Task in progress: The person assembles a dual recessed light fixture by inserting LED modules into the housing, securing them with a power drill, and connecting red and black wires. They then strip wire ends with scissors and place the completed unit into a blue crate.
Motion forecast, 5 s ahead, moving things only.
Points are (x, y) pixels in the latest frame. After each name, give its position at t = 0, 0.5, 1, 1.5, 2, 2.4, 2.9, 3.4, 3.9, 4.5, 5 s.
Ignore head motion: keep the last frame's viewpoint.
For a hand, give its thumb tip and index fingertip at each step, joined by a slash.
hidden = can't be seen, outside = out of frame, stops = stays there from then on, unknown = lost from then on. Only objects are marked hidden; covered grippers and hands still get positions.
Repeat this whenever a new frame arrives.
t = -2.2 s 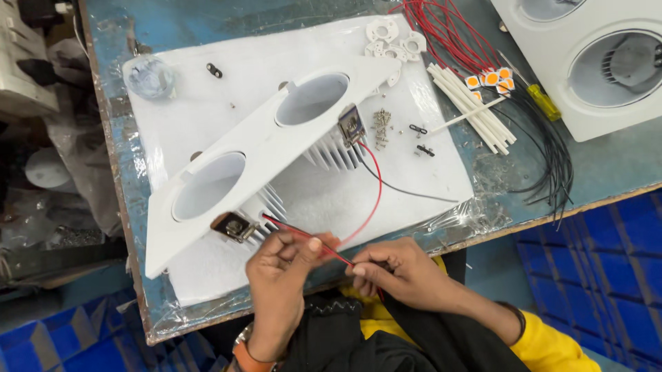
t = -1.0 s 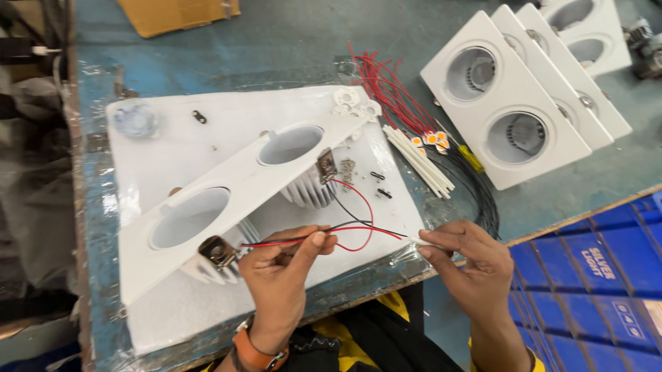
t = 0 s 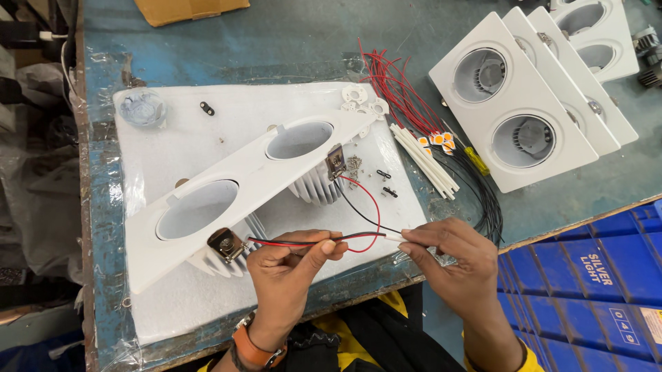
white dual recessed light fixture: (253, 184) (253, 184) (253, 184) (253, 184) (249, 187) (254, 186) (269, 189) (318, 221) (332, 222) (304, 220) (303, 218)
white wire sleeve tube: (405, 240) (402, 239) (374, 236) (325, 226) (329, 213) (334, 226) (339, 254) (344, 279) (348, 300) (346, 278) (353, 274)
left hand: (327, 246)/(327, 233) (328, 248)/(329, 236) (323, 267)/(332, 238) (149, 317)/(137, 298) (202, 262)/(183, 245) (207, 260)/(183, 248) (209, 274)/(194, 257) (224, 339)/(224, 315) (229, 335)/(218, 331) (252, 266)/(242, 276) (246, 259)/(237, 273)
right hand: (404, 245)/(408, 229) (401, 244)/(406, 230) (334, 251)/(327, 239) (254, 254)/(248, 244) (255, 235)/(253, 225) (254, 231)/(256, 223) (285, 240)/(282, 231) (334, 275)/(329, 257) (318, 266)/(313, 265) (336, 263)/(329, 273) (376, 285)/(378, 287)

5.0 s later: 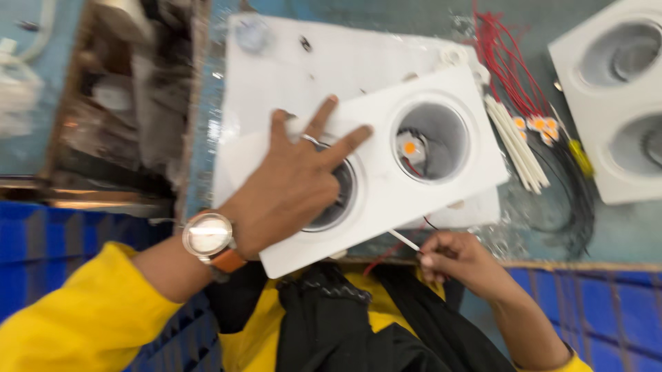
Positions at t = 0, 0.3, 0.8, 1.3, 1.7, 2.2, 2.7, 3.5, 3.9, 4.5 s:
white dual recessed light fixture: (370, 167) (367, 166) (363, 170) (366, 171) (368, 169) (369, 172) (369, 172) (368, 167) (362, 166) (360, 156)
white wire sleeve tube: (403, 240) (402, 238) (399, 244) (415, 233) (426, 222) (414, 232) (397, 250) (391, 244) stops
left hand: (309, 188)/(298, 198) (307, 190)/(294, 201) (304, 191)/(296, 200) (303, 191)/(294, 204) (306, 190)/(299, 201) (308, 194)/(300, 205) (307, 198)/(301, 207) (309, 186)/(294, 195) (305, 166)/(337, 136) (428, 90)/(384, 90)
right hand: (425, 258)/(425, 261) (438, 257)/(441, 262) (447, 255)/(434, 261) (443, 252)/(430, 259) (458, 245)/(439, 236) (433, 250)/(433, 241) (438, 270)/(442, 269) (428, 269)/(430, 267) (441, 243)/(432, 229) (429, 198)/(419, 191)

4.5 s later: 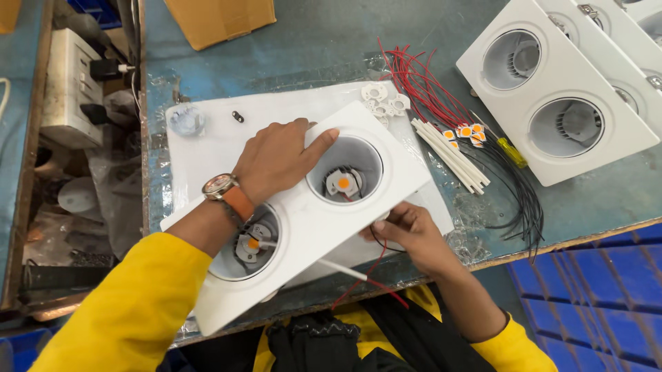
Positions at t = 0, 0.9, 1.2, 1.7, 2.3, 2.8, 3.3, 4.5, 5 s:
white dual recessed light fixture: (298, 207) (282, 234) (274, 252) (253, 199) (253, 199) (259, 196) (256, 203) stops
left hand: (337, 137)/(308, 143) (337, 162)/(316, 148) (333, 186)/(308, 172) (353, 264)/(347, 264) (367, 250)/(373, 261) (343, 261)/(337, 261) (331, 258)/(325, 262) (389, 241)/(394, 245) (413, 219)/(415, 217)
right hand: (377, 224)/(369, 219) (359, 270)/(358, 249) (361, 273)/(360, 261) (364, 249)/(361, 258) (381, 226)/(382, 186) (305, 216)/(357, 135) (318, 221)/(349, 141) (415, 107)/(416, 107) (476, 239)/(475, 225)

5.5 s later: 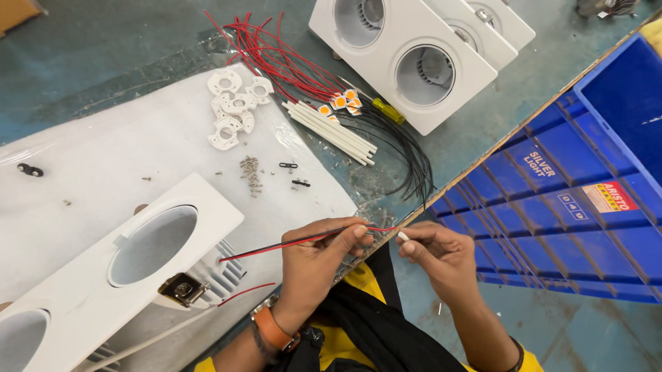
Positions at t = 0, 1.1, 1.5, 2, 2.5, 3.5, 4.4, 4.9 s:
white dual recessed light fixture: (88, 295) (88, 295) (88, 295) (88, 295) (96, 311) (120, 289) (118, 290) (92, 312)
white wire sleeve tube: (403, 238) (390, 234) (412, 232) (431, 209) (433, 201) (309, 233) (307, 241) (281, 246)
left hand: (356, 229)/(362, 219) (364, 239)/(364, 229) (362, 238)/(364, 232) (355, 288)/(362, 259) (262, 278)/(267, 263) (171, 299)/(161, 258) (167, 299)/(154, 261) (154, 312)/(131, 268)
right hand: (407, 243)/(403, 232) (381, 238)/(384, 225) (381, 237)/(387, 227) (373, 219)/(366, 211) (376, 226)/(367, 217) (258, 256)/(249, 250) (254, 256)/(259, 250) (231, 263)/(236, 255)

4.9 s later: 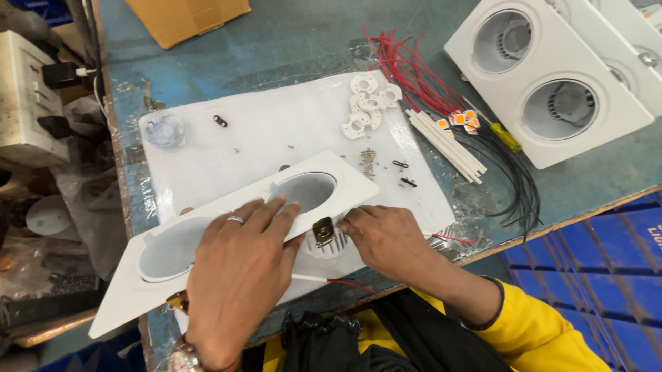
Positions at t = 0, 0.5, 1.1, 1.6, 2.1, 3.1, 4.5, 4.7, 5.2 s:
white dual recessed light fixture: (243, 229) (248, 212) stops
left hand: (302, 238)/(296, 199) (310, 268)/(318, 285) (307, 261)/(315, 276) (314, 261)/(323, 274) (324, 263)/(333, 279) (330, 259)/(340, 274) (298, 310)/(302, 300) outside outside
right hand: (345, 227)/(349, 223) (363, 273)/(359, 261) (358, 279)/(353, 267) (353, 278)/(348, 270) (351, 277)/(348, 278) (354, 267)/(357, 274) (332, 266)/(339, 275) (327, 257)/(330, 256) (332, 257)/(336, 253)

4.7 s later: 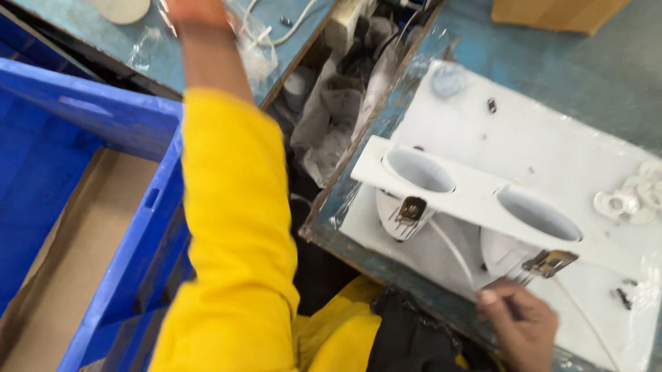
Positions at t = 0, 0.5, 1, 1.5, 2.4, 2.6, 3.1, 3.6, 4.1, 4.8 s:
red-handled scissors: (204, 54) (219, 27) (361, 135) outside outside outside outside outside outside outside
clear plastic bag: (253, 57) (246, 74) (273, 73) (273, 73) (273, 73) (273, 73) (273, 73) (273, 73) hidden hidden
left hand: outside (222, 40)/(201, 36) outside outside outside outside (525, 337)/(535, 344) outside outside outside
right hand: (485, 300)/(485, 301) (460, 301)/(464, 301) (477, 296)/(480, 293) outside outside outside outside outside outside outside

